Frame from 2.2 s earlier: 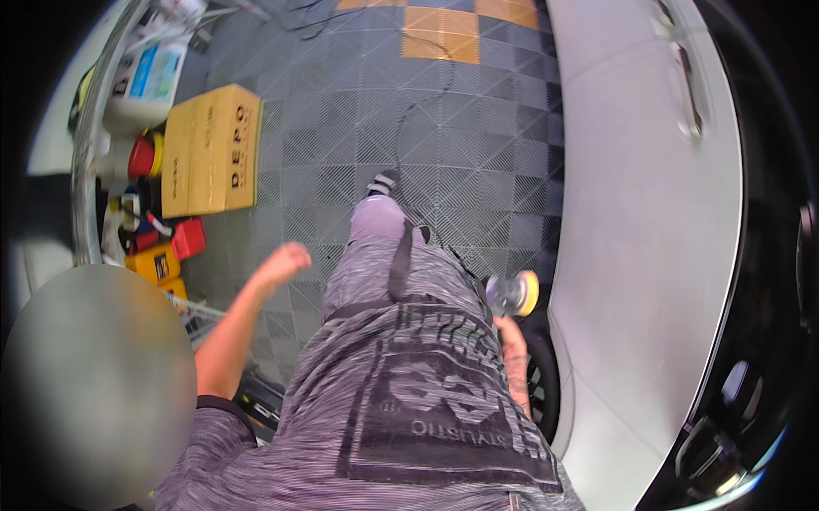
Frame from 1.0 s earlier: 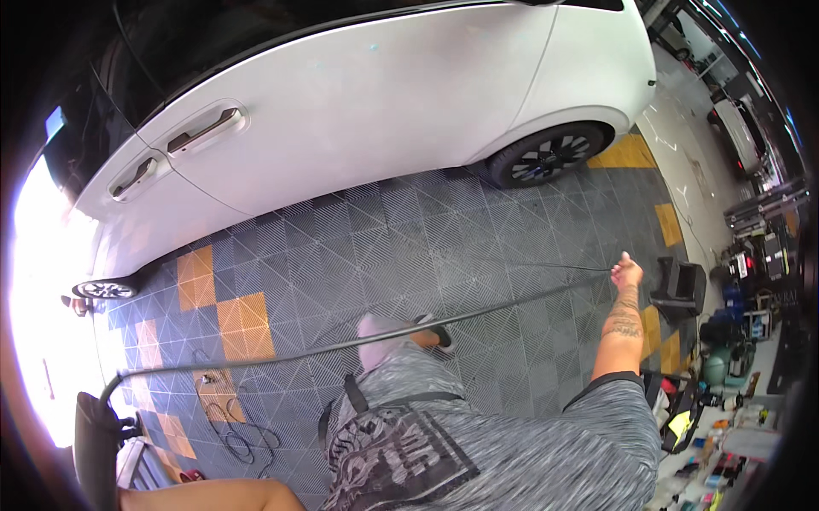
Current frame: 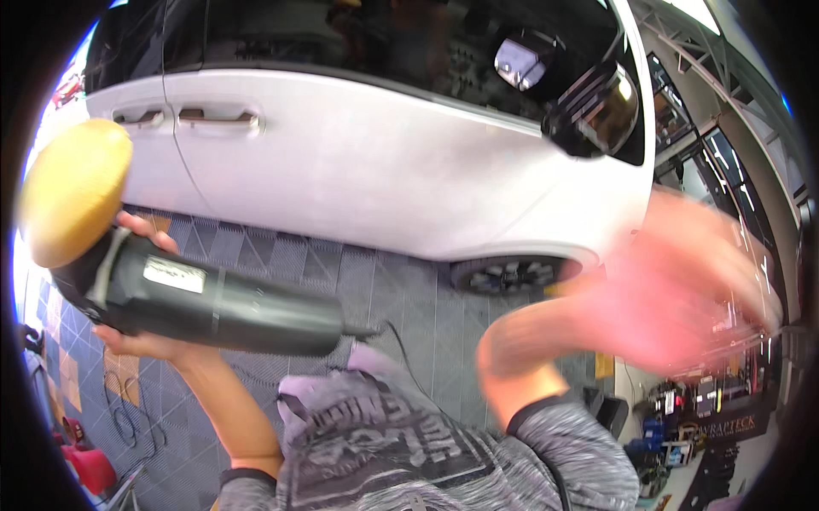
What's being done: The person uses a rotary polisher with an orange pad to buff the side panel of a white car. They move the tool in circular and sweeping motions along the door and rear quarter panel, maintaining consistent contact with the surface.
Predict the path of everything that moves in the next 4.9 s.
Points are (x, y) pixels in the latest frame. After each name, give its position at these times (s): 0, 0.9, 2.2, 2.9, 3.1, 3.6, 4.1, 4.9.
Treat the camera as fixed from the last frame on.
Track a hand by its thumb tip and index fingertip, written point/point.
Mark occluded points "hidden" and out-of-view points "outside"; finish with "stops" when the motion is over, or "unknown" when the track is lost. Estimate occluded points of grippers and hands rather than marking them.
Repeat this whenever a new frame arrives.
black corded polisher with orange pad: (160, 287) (336, 163) (389, 164) (540, 204) (563, 210) (459, 195) (341, 175) (528, 231)
left hand: (98, 335)/(115, 223) (347, 187)/(303, 140) (354, 122)/(361, 104) (566, 192)/(574, 170) (592, 192)/(599, 183) (483, 178)/(492, 163) (283, 149)/(281, 128) (560, 220)/(563, 218)
right hand: (640, 428)/(679, 348) (374, 233)/(368, 191) (404, 214)/(414, 181) (521, 234)/(537, 208) (545, 234)/(549, 212) (451, 230)/(470, 196) (375, 229)/(377, 195) (507, 259)/(506, 233)

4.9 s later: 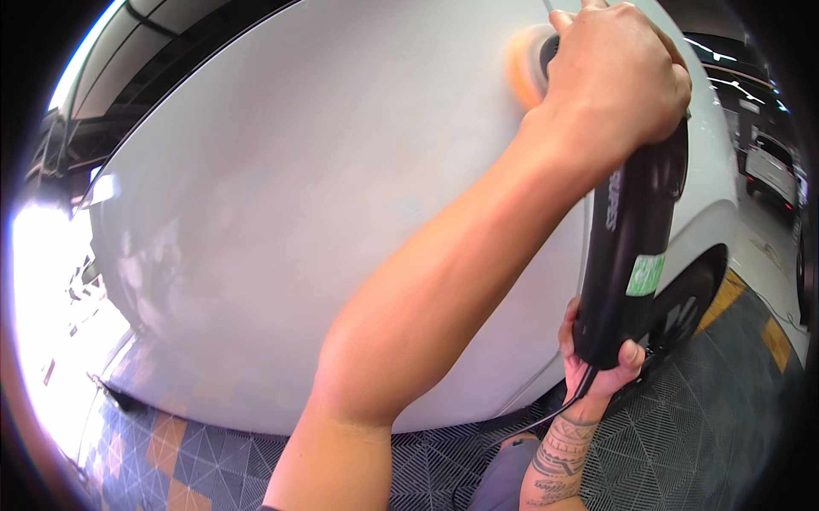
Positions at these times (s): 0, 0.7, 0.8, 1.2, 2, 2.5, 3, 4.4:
black corded polisher with orange pad: (633, 204) (137, 327) (144, 328) (468, 279) (258, 348) (201, 383) (553, 301) (357, 427)
left hand: (658, 57)/(658, 67) (82, 300)/(83, 279) (90, 307)/(89, 283) (416, 216)/(465, 161) (187, 358)/(202, 333) (129, 357)/(124, 327) (578, 352)/(593, 308) (345, 460)/(333, 448)
right hand: (634, 346)/(590, 279) (205, 420)/(182, 353) (222, 428)/(199, 359) (495, 431)/(521, 343) (357, 467)/(361, 404) (290, 466)/(270, 413) (538, 454)/(552, 386) (433, 478)/(429, 431)

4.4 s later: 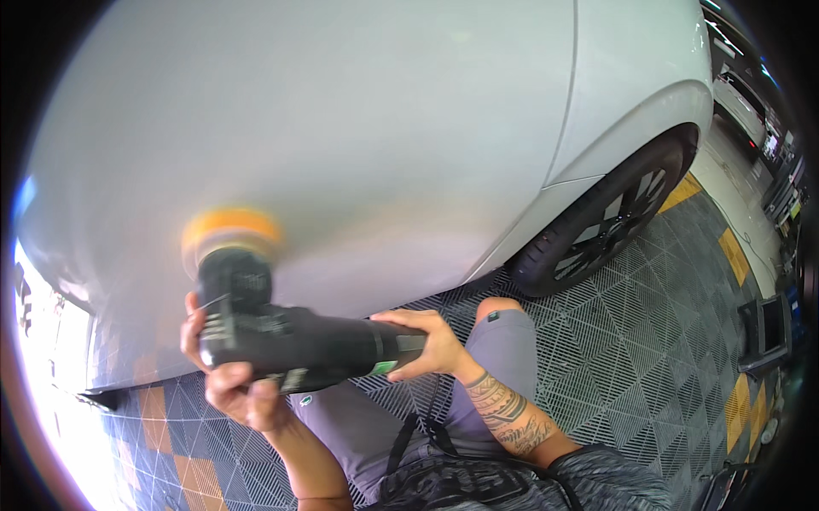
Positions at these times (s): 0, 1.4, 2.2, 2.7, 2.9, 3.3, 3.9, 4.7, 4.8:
black corded polisher with orange pad: (282, 335) (223, 375) (565, 259) (448, 300) (317, 345) (276, 361) (549, 277) (321, 356) (298, 363)
left hand: (267, 387)/(249, 373) (171, 391)/(175, 365) (554, 294)/(480, 258) (423, 328)/(369, 298) (267, 377)/(254, 345) (229, 387)/(238, 365) (515, 295)/(500, 282) (273, 362)/(281, 354) (254, 367)/(267, 367)
right hand: (392, 379)/(374, 319) (295, 389)/(288, 337) (635, 275)/(620, 227) (532, 305)/(518, 254) (408, 347)/(394, 295) (342, 369)/(327, 320) (621, 273)/(602, 227) (379, 360)/(363, 316) (353, 367)/(338, 322)

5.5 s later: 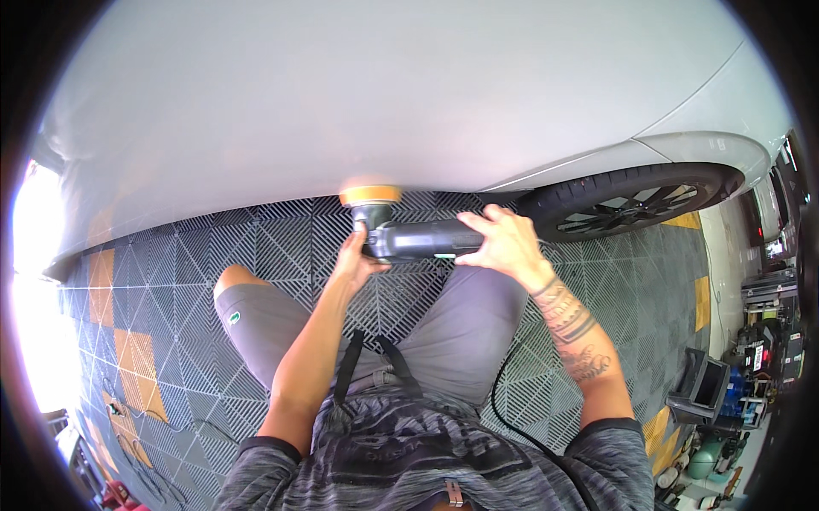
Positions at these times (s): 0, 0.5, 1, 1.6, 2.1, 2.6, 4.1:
black corded polisher with orange pad: (407, 238) (488, 238) (352, 236) (165, 239) hidden hidden hidden
left hand: (357, 223)/(374, 228) (447, 218)/(454, 221) (312, 227)/(324, 230) (141, 271)/(103, 253) unknown
right hand: (465, 261)/(465, 216) (537, 264)/(539, 225) (393, 254)/(387, 216) (254, 263)/(257, 195) (134, 95)/(96, 134) (177, 12)/(70, 110) unknown

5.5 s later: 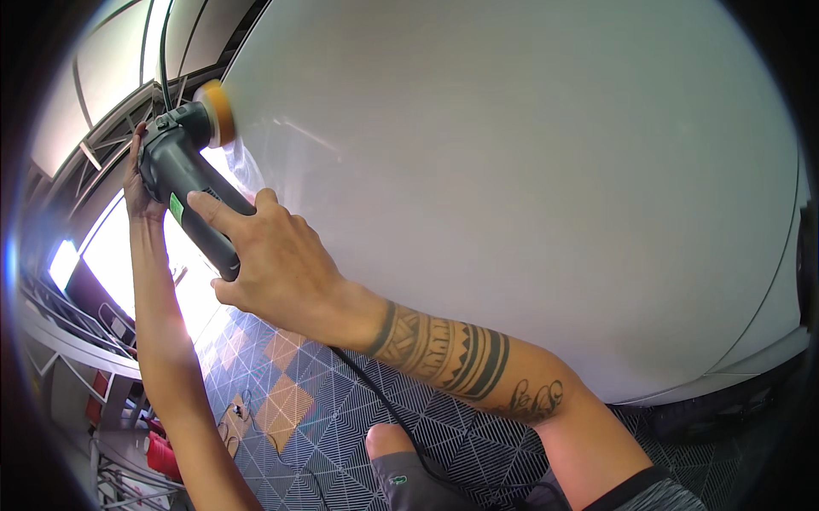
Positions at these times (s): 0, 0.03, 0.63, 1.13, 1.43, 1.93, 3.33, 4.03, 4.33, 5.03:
black corded polisher with orange pad: (192, 179) (193, 178) (198, 180) (200, 182) (200, 182) (202, 178) (208, 169) (240, 164) (243, 156) (250, 140)
left hand: (137, 143)/(150, 120) (137, 142)/(150, 119) (140, 139)/(154, 118) (141, 138)/(154, 116) (141, 137)/(154, 114) (140, 133)/(155, 110) (142, 127)/(161, 92) (159, 99)/(181, 72) (161, 89)/(185, 62) (160, 53)/(188, 33)
right hand: (230, 279)/(210, 191) (231, 278)/(211, 189) (242, 288)/(219, 197) (246, 295)/(223, 201) (247, 295)/(224, 200) (245, 291)/(225, 196) (255, 290)/(238, 190) (274, 277)/(260, 171) (281, 273)/(270, 167) (279, 258)/(271, 141)

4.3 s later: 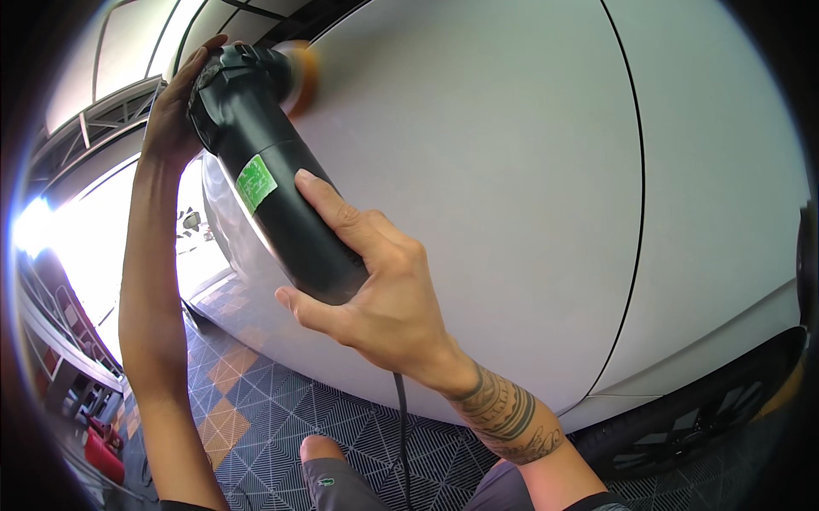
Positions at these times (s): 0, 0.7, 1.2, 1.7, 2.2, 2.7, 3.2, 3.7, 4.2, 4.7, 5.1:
black corded polisher with orange pad: (271, 160) (290, 142) (316, 134) (331, 128) (335, 119) (337, 100) (357, 82) (365, 56) (390, 29) outside outside
left hand: (198, 58)/(230, 40) (220, 13)/(248, 9) (238, 3)/outside outside outside outside outside outside outside outside unknown
right hand: (295, 298)/(313, 176) (304, 280)/(331, 146) (327, 281)/(365, 143) (341, 275)/(383, 138) (346, 272)/(394, 131) (335, 249)/(395, 101) (353, 238)/(416, 91) (346, 206)/(418, 56) (363, 181)/(449, 47) (402, 116)/(491, 14) (499, 91)/(563, 17)

